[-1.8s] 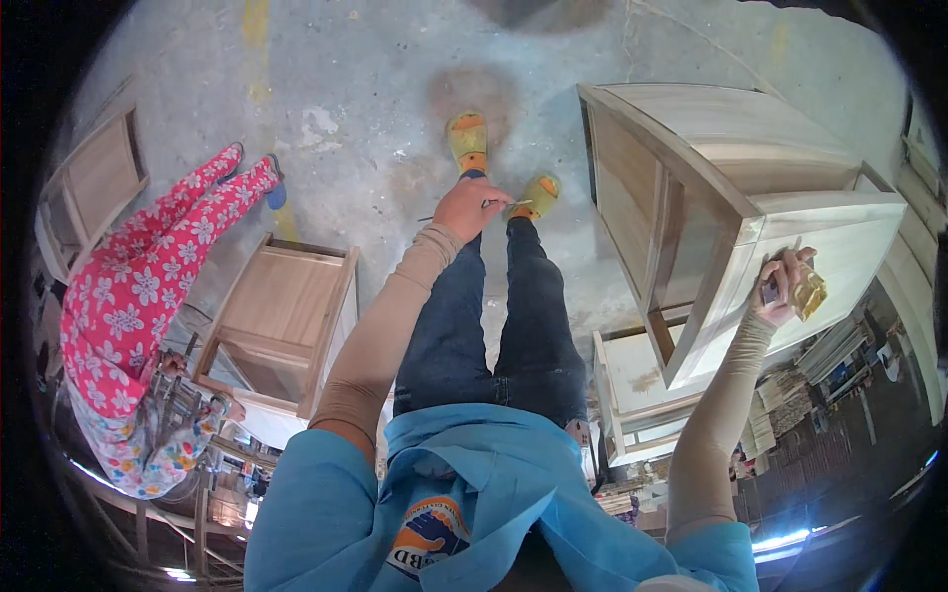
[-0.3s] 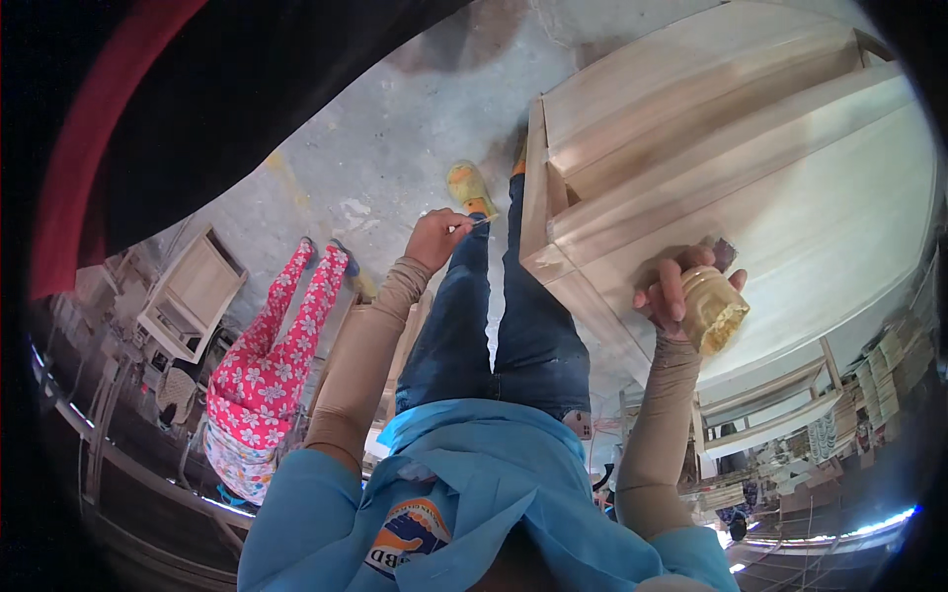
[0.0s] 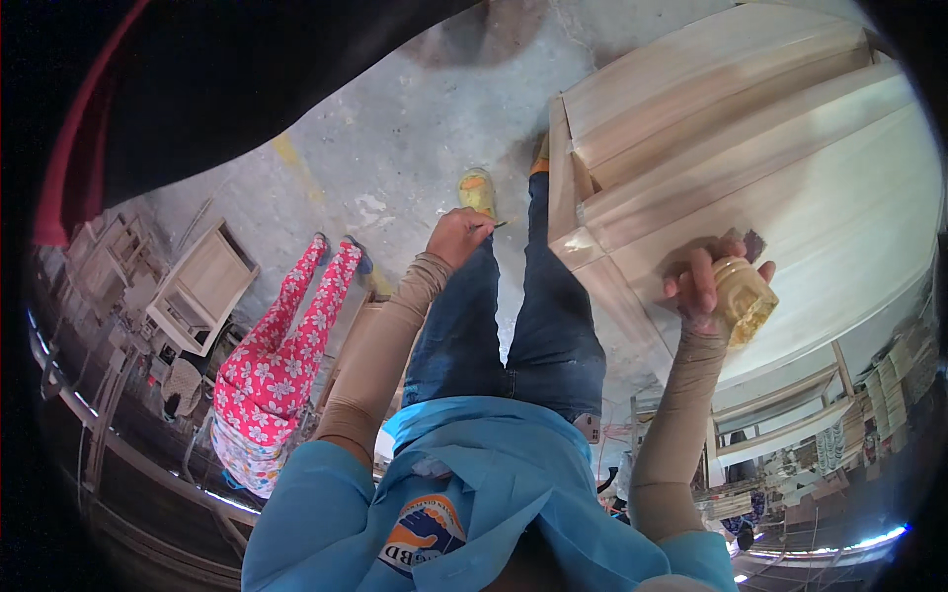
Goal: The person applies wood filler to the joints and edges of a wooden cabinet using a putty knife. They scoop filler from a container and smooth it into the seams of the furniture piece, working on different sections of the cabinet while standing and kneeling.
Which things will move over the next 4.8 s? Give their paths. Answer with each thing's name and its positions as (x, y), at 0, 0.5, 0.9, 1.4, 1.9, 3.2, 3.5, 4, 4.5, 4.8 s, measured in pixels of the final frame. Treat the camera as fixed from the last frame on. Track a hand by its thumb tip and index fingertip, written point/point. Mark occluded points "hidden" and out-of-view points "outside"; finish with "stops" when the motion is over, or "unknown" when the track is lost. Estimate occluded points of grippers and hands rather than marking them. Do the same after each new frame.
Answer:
slim metal putty knife: (483, 226) (437, 226) (447, 229) (528, 173) (553, 159) (567, 163) (564, 167) (559, 158) (565, 164) (562, 155)
small jar of yellow wood filler: (742, 299) (677, 379) (557, 357) (663, 253) (679, 236) (676, 238) stops
dark folded sandpaper: (749, 247) (694, 342) (572, 333) (633, 258) (660, 234) stops
left hand: (490, 229)/(492, 223) (441, 234)/(445, 226) (445, 237)/(451, 229) (534, 178)/(533, 170) (563, 163)/(554, 156) (571, 167)/(567, 168) (568, 168)/(565, 170) (563, 161)/(559, 162) (571, 166)/(570, 167) (562, 156)/(563, 153)
right hand: (774, 261)/(738, 244) (704, 366)/(684, 341) (594, 334)/(550, 320) (675, 258)/(659, 229) (691, 246)/(682, 219) (689, 248)/(678, 219) stops

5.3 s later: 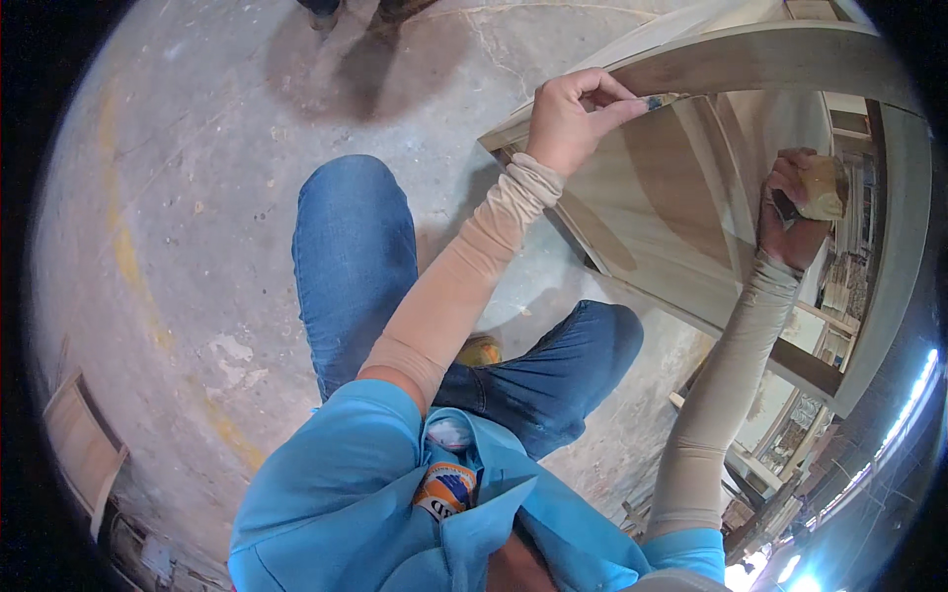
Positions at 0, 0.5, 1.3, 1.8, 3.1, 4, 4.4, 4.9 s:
slim metal putty knife: (625, 104) (623, 100) (623, 105) (615, 114) (580, 96) (603, 102) (585, 103) (602, 105)
left hand: (638, 109)/(630, 104) (631, 107)/(640, 94) (633, 116)/(643, 104) (627, 117)/(638, 106) (627, 110)/(635, 103) (644, 110)/(659, 98) (624, 113)/(640, 97) (635, 114)/(651, 104)

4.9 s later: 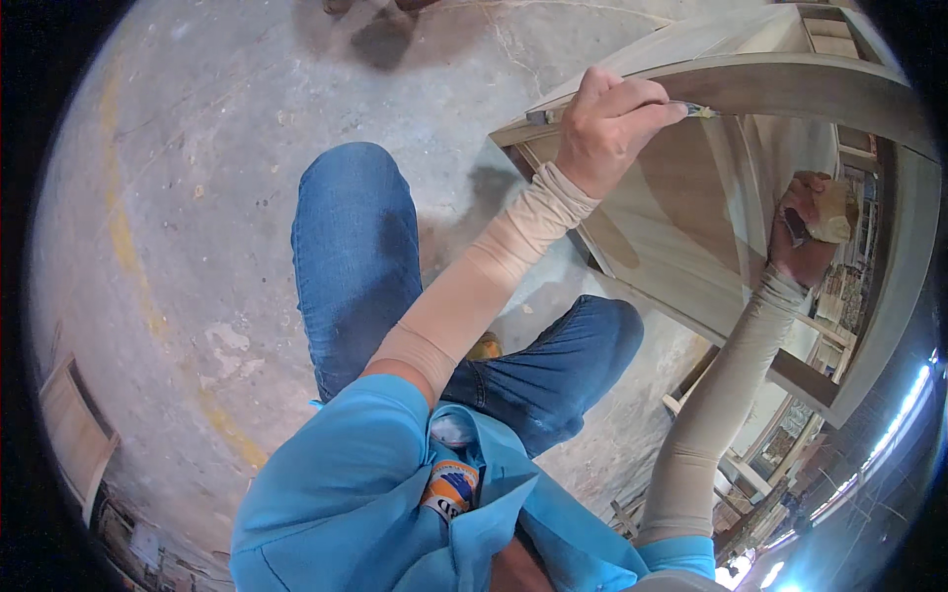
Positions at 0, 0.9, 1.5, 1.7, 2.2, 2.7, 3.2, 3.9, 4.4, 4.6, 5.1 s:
slim metal putty knife: (630, 111) (618, 112) (628, 108) (637, 107) (644, 112) (621, 99) (647, 90) (662, 67) (635, 70) (640, 71) (656, 67)
left hand: (660, 122)/(679, 115) (653, 124)/(670, 112) (656, 117)/(672, 106) (671, 115)/(684, 104) (680, 122)/(690, 112) (654, 111)/(664, 101) (682, 108)/(692, 104) (694, 93)/(701, 87) (661, 95)/(664, 90) (665, 92)/(671, 85) (668, 89)/(672, 81)

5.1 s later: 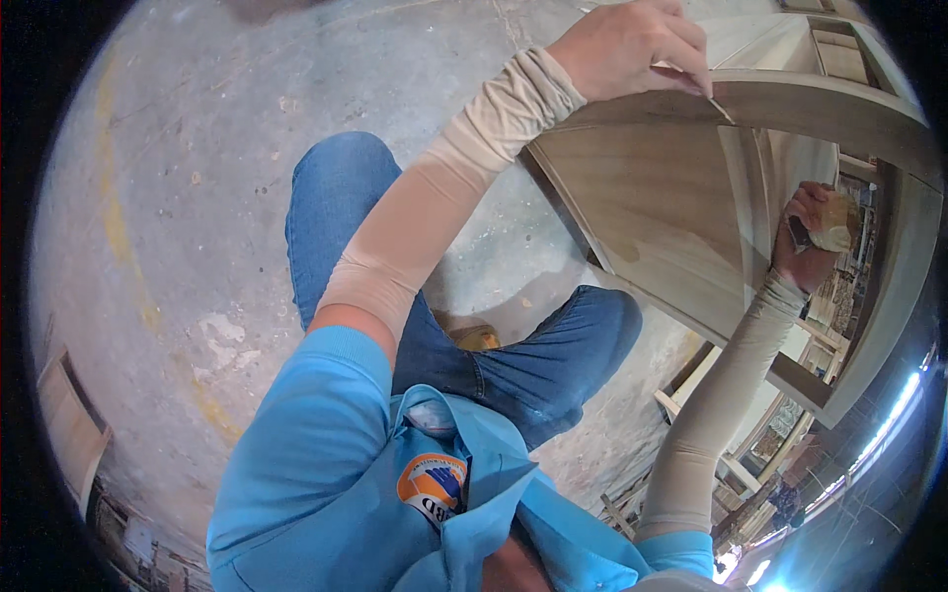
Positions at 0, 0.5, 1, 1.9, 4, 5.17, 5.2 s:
slim metal putty knife: (678, 74) (656, 75) (522, 116) (750, 298) (926, 320) hidden hidden
small jar of yellow wood filler: (832, 222) (829, 218) (830, 226) (662, 337) (876, 312) hidden hidden
dark folded sandpaper: (800, 232) (798, 229) (801, 233) (683, 331) (877, 382) (885, 407) (887, 409)
left hand: (688, 96)/(693, 89) (668, 95)/(672, 88) (519, 117)/(517, 111) (725, 314)/(754, 306) (828, 353)/(922, 256) unknown
right hand: (850, 222)/(834, 195) (845, 214)/(835, 198) (836, 240)/(829, 205) (694, 327)/(675, 312) (877, 376)/(879, 359) (886, 392)/(905, 381) (889, 393)/(908, 381)

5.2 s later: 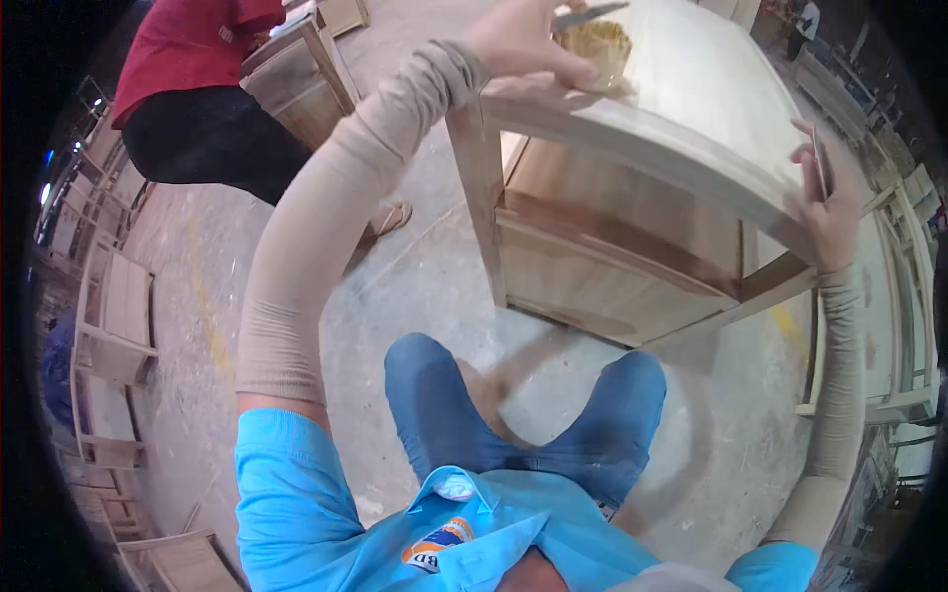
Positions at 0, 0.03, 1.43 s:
slim metal putty knife: (575, 18) (578, 20) (553, 91)
small jar of yellow wood filler: (595, 58) (595, 59) (722, 191)
dark folded sandpaper: (819, 163) (817, 160) (744, 237)
left hand: (608, 64)/(578, 23) (607, 61)/(583, 27) (678, 152)/(670, 130)
right hand: (800, 156)/(795, 116) (794, 154)/(790, 112) (786, 165)/(711, 140)

